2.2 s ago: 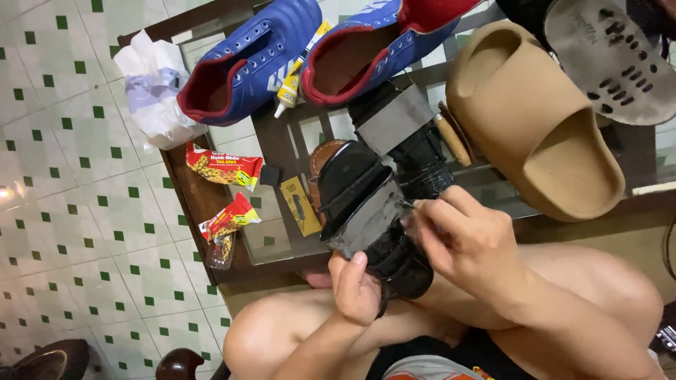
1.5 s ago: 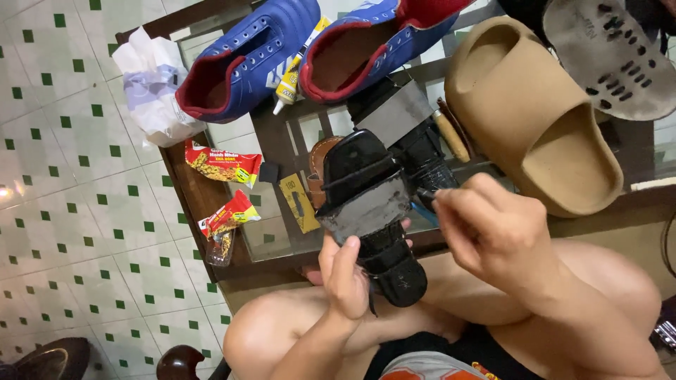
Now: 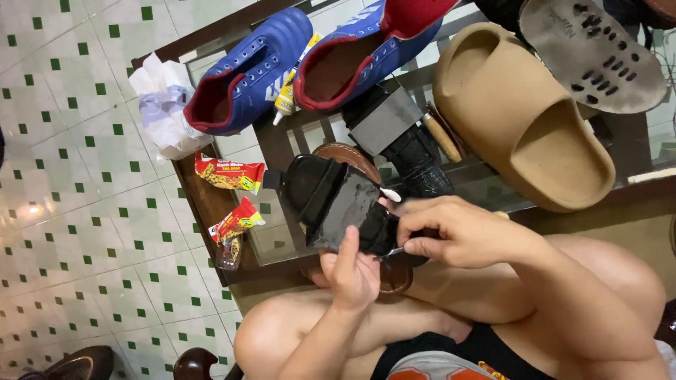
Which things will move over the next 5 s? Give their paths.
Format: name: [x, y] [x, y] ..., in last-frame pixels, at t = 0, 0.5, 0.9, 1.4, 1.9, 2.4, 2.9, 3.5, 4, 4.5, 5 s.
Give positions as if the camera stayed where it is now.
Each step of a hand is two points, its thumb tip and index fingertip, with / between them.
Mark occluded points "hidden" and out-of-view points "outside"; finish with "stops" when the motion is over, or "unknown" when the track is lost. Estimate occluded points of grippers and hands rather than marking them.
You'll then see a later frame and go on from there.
black sandal with grey strap: [354, 214] [386, 235] [379, 247] [375, 255] [374, 260] [373, 258] [373, 258] [372, 259] [371, 258] [371, 256] [378, 258]
metal tool with pale wooden handle: [499, 216] [495, 210] [498, 200] [508, 237] [515, 247] [509, 251] [503, 254] [501, 260] [501, 260] [501, 256] [514, 247]
left hand: [353, 233]/[345, 207] [369, 252]/[373, 219] [359, 273]/[366, 193] [362, 287]/[361, 211] [361, 286]/[364, 207] stops
right hand: [416, 253]/[410, 251] [452, 285]/[445, 287] [469, 274]/[458, 280] [404, 224]/[399, 215] [408, 227]/[406, 212] [404, 232]/[399, 219] [398, 237]/[392, 221] [396, 245]/[389, 227] [396, 247]/[389, 229] [396, 238]/[392, 220] [408, 219]/[405, 204]

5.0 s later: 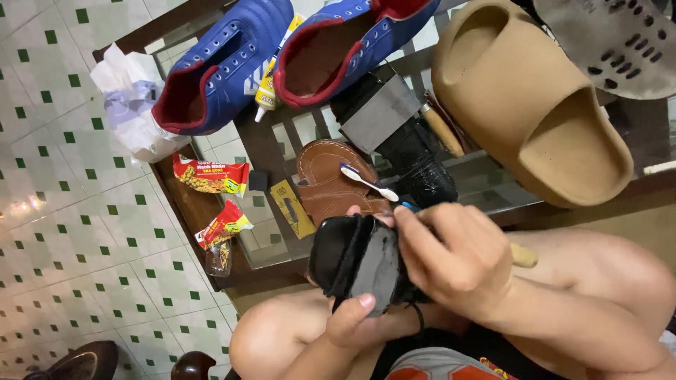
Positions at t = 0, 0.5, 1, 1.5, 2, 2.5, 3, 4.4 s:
black sandal with grey strap: [373, 266] [366, 263] [365, 261] [367, 263] [368, 261] [371, 253] [370, 256] [367, 246]
metal tool with pale wooden handle: [522, 255] [505, 274] [502, 272] [506, 270] [508, 267] [502, 292] [510, 269] [495, 265]
left hand: [361, 297]/[356, 208] [362, 295]/[357, 206] [362, 295]/[354, 205] [365, 295]/[355, 205] [365, 293]/[356, 204] [371, 284]/[353, 201] [367, 290]/[354, 204] [305, 278]/[373, 199]
right hand: [404, 223]/[400, 208] [392, 262]/[383, 239] [388, 260]/[380, 239] [391, 252]/[383, 236] [394, 252]/[386, 230] [386, 286]/[374, 257] [392, 261]/[380, 238] [386, 251]/[375, 235]

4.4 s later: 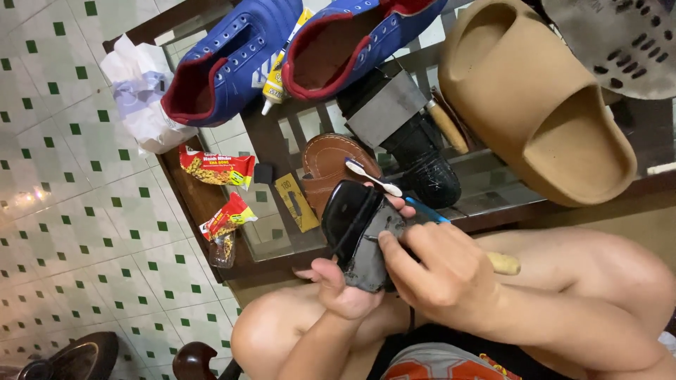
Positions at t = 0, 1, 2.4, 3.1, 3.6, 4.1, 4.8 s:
metal tool with pale wooden handle: [503, 264] [515, 242] [488, 263] [494, 262] stops
left hand: [311, 273]/[379, 195] [317, 250]/[364, 210] [321, 238]/[381, 192] [328, 243]/[384, 195] stops
right hand: [393, 248]/[382, 231] [397, 225]/[392, 211] [379, 266]/[370, 247] [384, 256]/[375, 238] stops

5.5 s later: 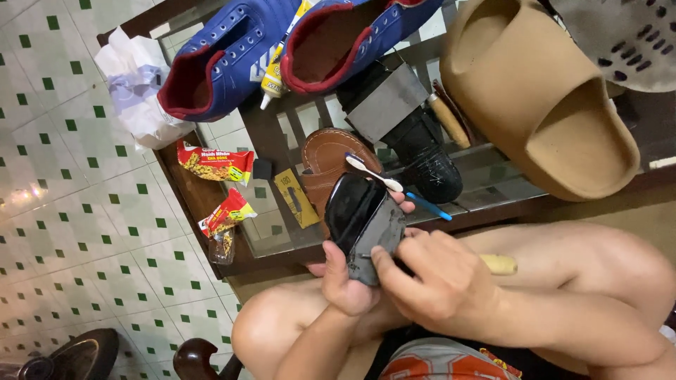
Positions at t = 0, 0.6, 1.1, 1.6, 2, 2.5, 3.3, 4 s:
black sandal with grey strap: [376, 233] [373, 232] [375, 232] [372, 232] [369, 231] [368, 231] [402, 357] outside
metal tool with pale wooden handle: [499, 265] [500, 257] [498, 261] [498, 266] [492, 246] [494, 252] outside outside
left hand: [328, 244]/[376, 189] [329, 243]/[384, 193] [329, 242]/[378, 189] [323, 240]/[371, 183] [322, 241]/[368, 199] [324, 246]/[373, 184] [352, 376]/[407, 295] outside/[407, 342]
right hand: [386, 271]/[375, 249] [387, 260]/[377, 238] [389, 266]/[376, 245] [389, 267]/[375, 250] [385, 250]/[377, 233] [384, 249]/[375, 235] [428, 341]/[424, 340] outside

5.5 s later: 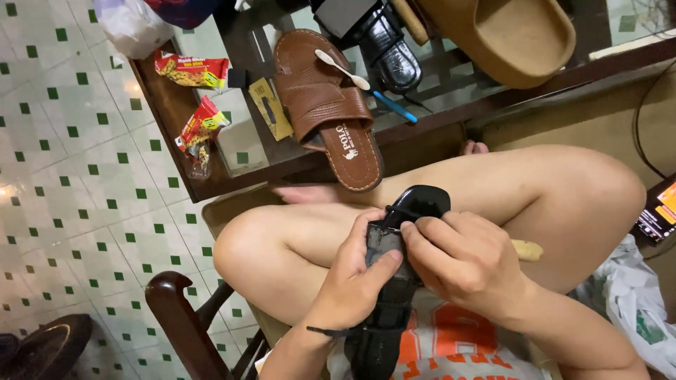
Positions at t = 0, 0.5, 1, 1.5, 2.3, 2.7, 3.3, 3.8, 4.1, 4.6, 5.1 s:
black sandal with grey strap: [393, 274] [385, 269] [391, 270] [394, 262] [356, 92] [351, 92] [351, 107] [357, 97] [362, 99] [364, 103] [365, 109]
metal tool with pale wooden handle: [526, 250] [508, 232] [512, 235] [518, 224] outside outside [457, 8] [465, 17] [469, 30] [463, 29] [460, 31]
left hand: [393, 258]/[389, 214] [388, 252]/[388, 210] [393, 252]/[392, 209] [395, 244]/[397, 203] [361, 68]/[363, 15] [350, 77]/[352, 39] [352, 94]/[351, 57] [356, 90]/[354, 53] [353, 96]/[352, 60] [359, 99]/[359, 62] [359, 106]/[354, 68]
right hand: [414, 241]/[406, 227] [405, 237]/[396, 222] [408, 234]/[402, 222] [411, 228]/[405, 216] [380, 17]/outside [357, 26]/[347, 3] [354, 52]/[347, 26] [368, 56]/[355, 27] [375, 62]/[365, 38] [367, 55]/[359, 38] [366, 58]/[357, 40]

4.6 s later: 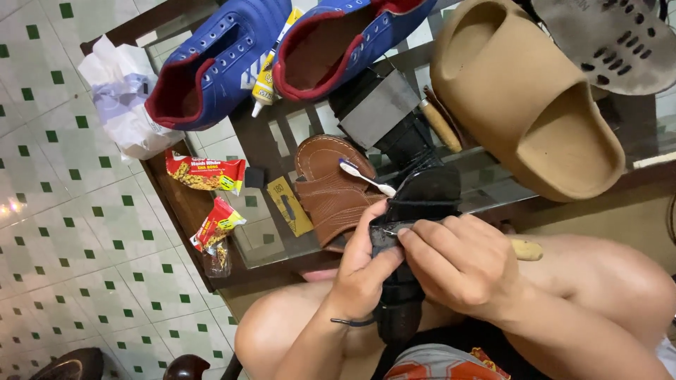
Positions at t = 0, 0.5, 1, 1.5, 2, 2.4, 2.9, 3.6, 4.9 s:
right hand: [411, 239]/[404, 229] [409, 242]/[402, 230] [408, 240]/[403, 227] [410, 239]/[405, 228] [411, 248]/[404, 237] [417, 238]/[415, 230] [409, 236]/[407, 227] [407, 246]/[400, 236] [412, 256]/[402, 246]

